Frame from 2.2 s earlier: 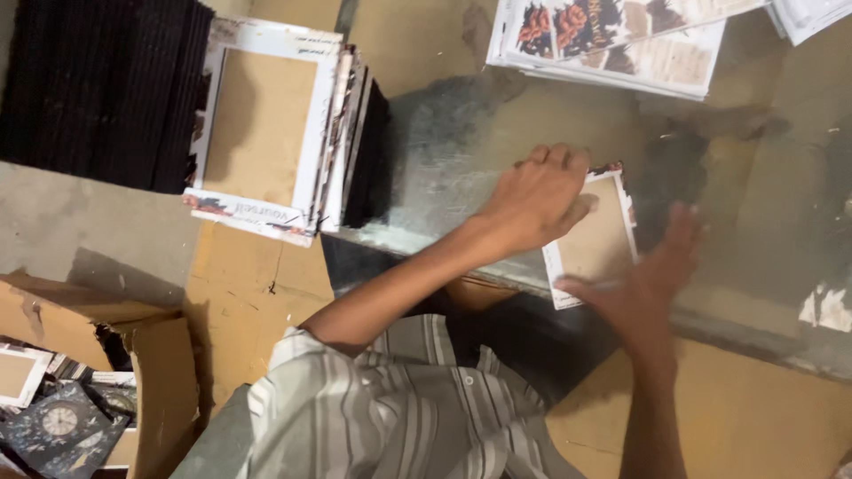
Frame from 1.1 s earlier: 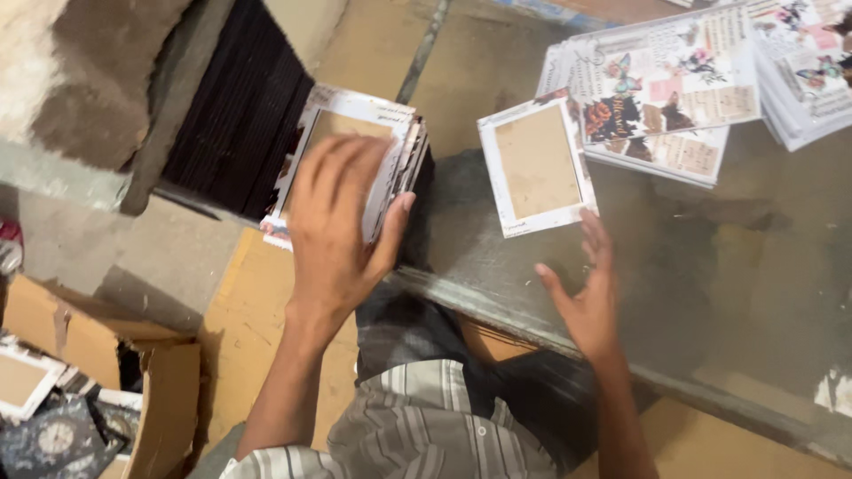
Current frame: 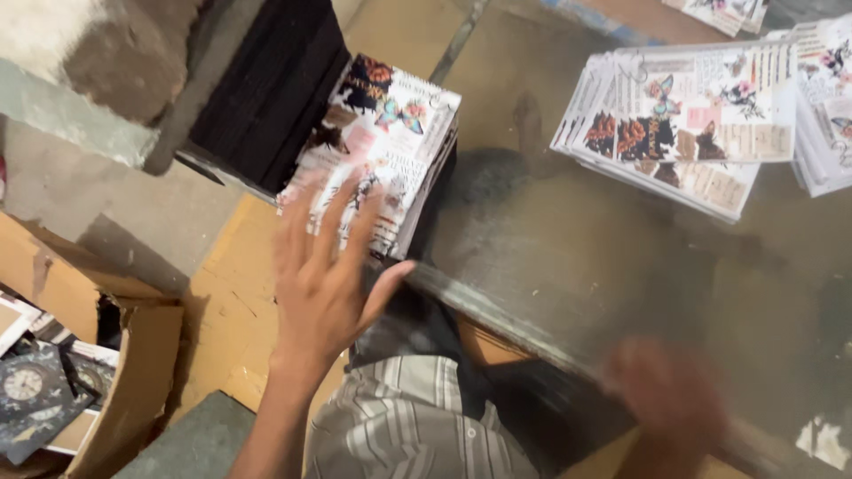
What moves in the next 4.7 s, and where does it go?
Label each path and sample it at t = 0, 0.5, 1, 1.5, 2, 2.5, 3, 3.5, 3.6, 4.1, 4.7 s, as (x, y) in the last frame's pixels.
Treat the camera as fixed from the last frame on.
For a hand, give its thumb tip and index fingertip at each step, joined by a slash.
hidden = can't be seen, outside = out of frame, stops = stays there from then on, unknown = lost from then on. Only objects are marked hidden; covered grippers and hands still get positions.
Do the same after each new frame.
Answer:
cardboard cover wrapped in butterfly-print paper: (706, 105) (706, 105) (694, 105) (759, 147) (716, 311) (620, 357) (627, 314) (633, 293) (635, 295) (628, 301) (653, 319)
left hand: (398, 250)/(343, 184) (591, 232)/(592, 189) (667, 143)/(670, 138) (720, 139)/(723, 127) (674, 300)/(681, 284) (624, 352)/(649, 334) (580, 288)/(618, 281) (589, 283)/(618, 264) (586, 285)/(612, 270) (522, 249)/(545, 232) (617, 292)/(595, 295)
right hand: (622, 321)/(639, 293) (768, 466)/(808, 439) outside outside outside (640, 406)/(632, 367) (655, 327)/(662, 303) (649, 310)/(647, 287) (628, 307)/(638, 275) (609, 336)/(717, 312) (634, 345)/(684, 338)

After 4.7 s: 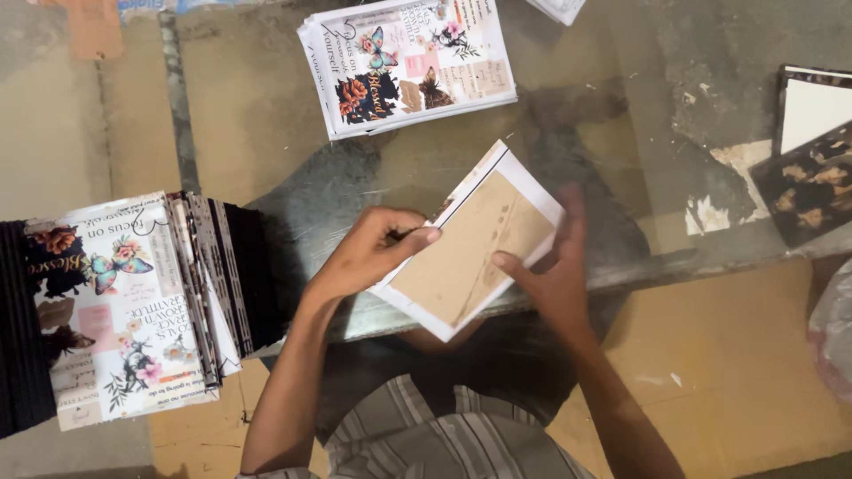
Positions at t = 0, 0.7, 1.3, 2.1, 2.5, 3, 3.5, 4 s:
cardboard cover wrapped in butterfly-print paper: (469, 241) (470, 280) (481, 249) (481, 247) (498, 224) (471, 252) (472, 258) (471, 268)
left hand: (435, 234)/(428, 245) (445, 266)/(491, 235) (441, 241)/(461, 209) (471, 192)/(445, 196) (458, 222)/(470, 229) (440, 184)/(461, 203) (448, 193)/(455, 199) (429, 211)/(444, 197)
right hand: (495, 257)/(539, 212) (517, 277)/(507, 246) (520, 239)/(511, 220) (467, 272)/(539, 182) (521, 246)/(532, 208) (537, 203)/(511, 216) (521, 201)/(506, 213) (515, 227)/(514, 202)

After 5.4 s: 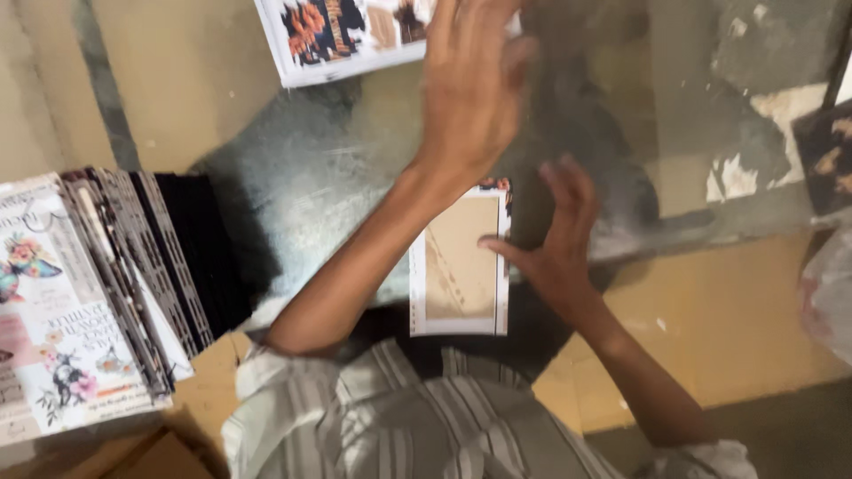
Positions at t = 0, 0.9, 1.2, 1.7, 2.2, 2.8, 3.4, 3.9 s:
cardboard cover wrapped in butterfly-print paper: (461, 258) (523, 194) (486, 242) (470, 251) (456, 258) (446, 265) (449, 252) (446, 240)
left hand: (515, 110)/(533, 59) (435, 239)/(447, 193) (434, 200)/(451, 216) (447, 199)/(453, 197) (420, 194)/(440, 176) (427, 234)/(445, 217) (509, 158)/(510, 126) (551, 141)/(569, 107)
right hand: (484, 247)/(551, 171) (565, 225)/(636, 177) (531, 210)/(519, 213) (524, 202)/(510, 191) (493, 210)/(494, 190) (455, 274)/(457, 196) (460, 255)/(474, 213) (456, 242)/(549, 166)

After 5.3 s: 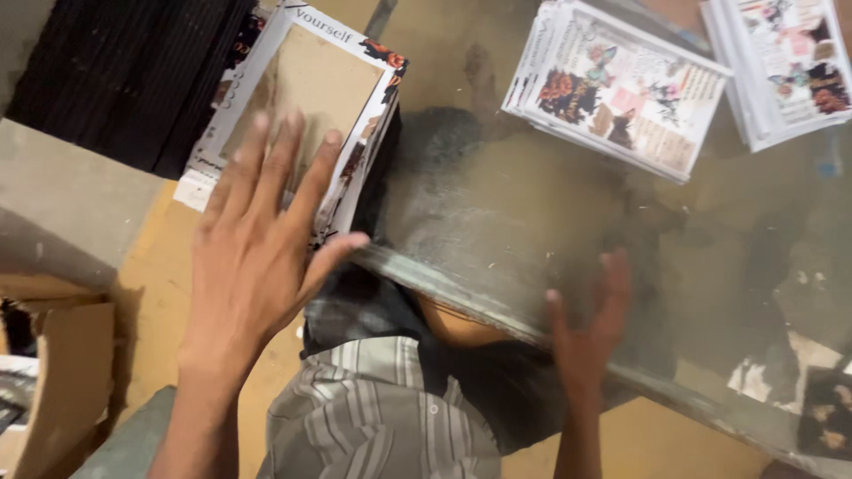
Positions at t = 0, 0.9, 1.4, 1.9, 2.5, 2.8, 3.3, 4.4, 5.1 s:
cardboard cover wrapped in butterfly-print paper: (296, 120) (322, 104) stops
cardboard cover wrapped in butterfly-print paper: (628, 93) (659, 76) (666, 70) (657, 85) (658, 86) (645, 83) (641, 80) (649, 78) (664, 74)
left hand: (355, 227)/(308, 136) (710, 164)/(711, 154) (746, 110)/(727, 117) (729, 167)/(725, 145) (740, 143)/(708, 129) (718, 155)/(723, 130) (698, 140)/(676, 131) (748, 126)/(721, 118) (792, 95)/(744, 96)
right hand: (552, 295)/(605, 258) (532, 345)/(560, 311) (564, 332)/(593, 307) (576, 309)/(595, 294) (605, 297)/(616, 289) (601, 294)/(611, 288) (605, 295)/(615, 288) (603, 294)/(611, 287) (725, 164)/(729, 142)

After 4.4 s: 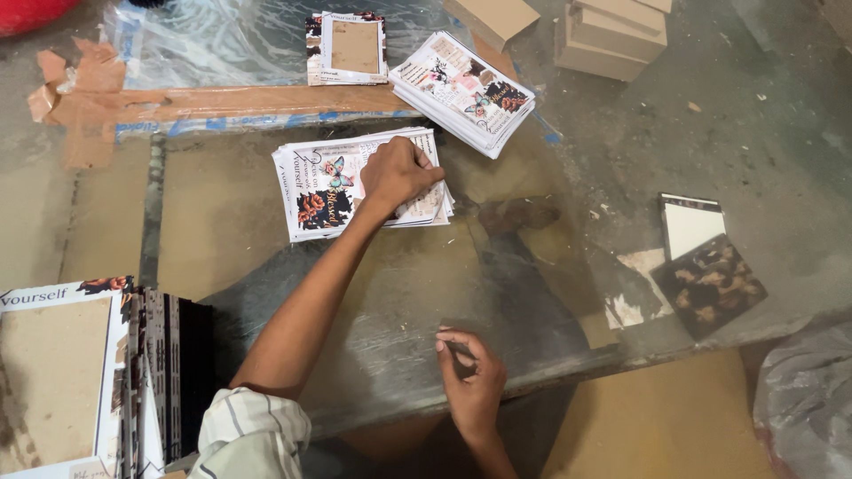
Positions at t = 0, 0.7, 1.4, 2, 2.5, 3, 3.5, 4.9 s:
cardboard cover wrapped in butterfly-print paper: (365, 184) (363, 179) (383, 345) (407, 414) (427, 384) (427, 344) (436, 344) (431, 340)
left hand: (440, 174)/(423, 179) (432, 151)/(415, 164) (326, 297)/(323, 307) (376, 403)/(408, 360) (405, 366)/(430, 332) (403, 336)/(416, 304) (354, 339)/(353, 315) (407, 343)/(421, 301)
right hand: (441, 344)/(443, 335) (448, 203)/(439, 189) (448, 352)/(415, 292) (457, 407)/(443, 364) (460, 361)/(457, 332) (452, 322)/(442, 308) (480, 332)/(506, 297) (456, 341)/(442, 317)

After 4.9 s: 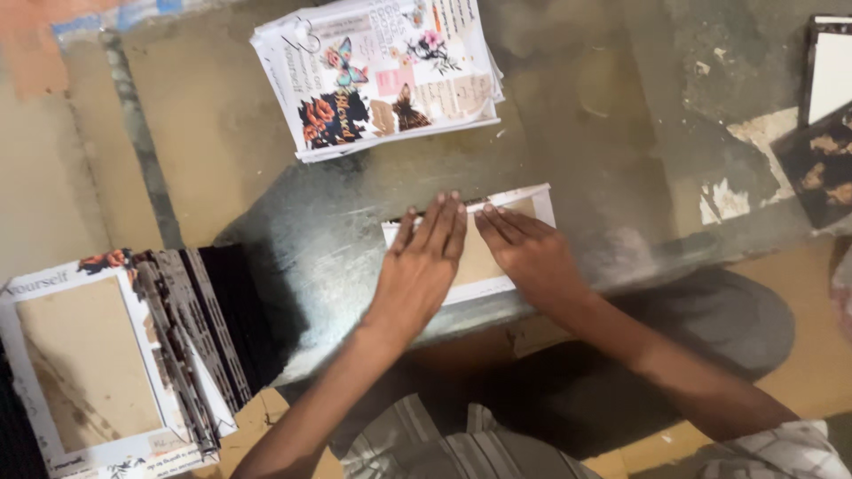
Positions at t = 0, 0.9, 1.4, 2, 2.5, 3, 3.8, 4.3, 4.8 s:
cardboard cover wrapped in butterfly-print paper: (470, 247) (469, 243) (486, 280) (496, 294) (485, 294) (471, 312) (476, 307) (470, 301) (464, 307)
left hand: (441, 255)/(456, 205) (438, 240)/(437, 247) (445, 219)/(470, 240) (445, 224)/(459, 262) (478, 242)/(482, 224) (425, 250)/(436, 238) (462, 247)/(468, 225) (521, 214)/(526, 187) (557, 205)/(577, 169)
right hand: (500, 243)/(483, 215) (493, 272)/(581, 185) (562, 218)/(526, 226) (547, 227)/(528, 242) (530, 242)/(524, 234) (505, 251)/(506, 227) (485, 297)/(481, 245) (481, 295)/(509, 250) (478, 291)/(571, 234)

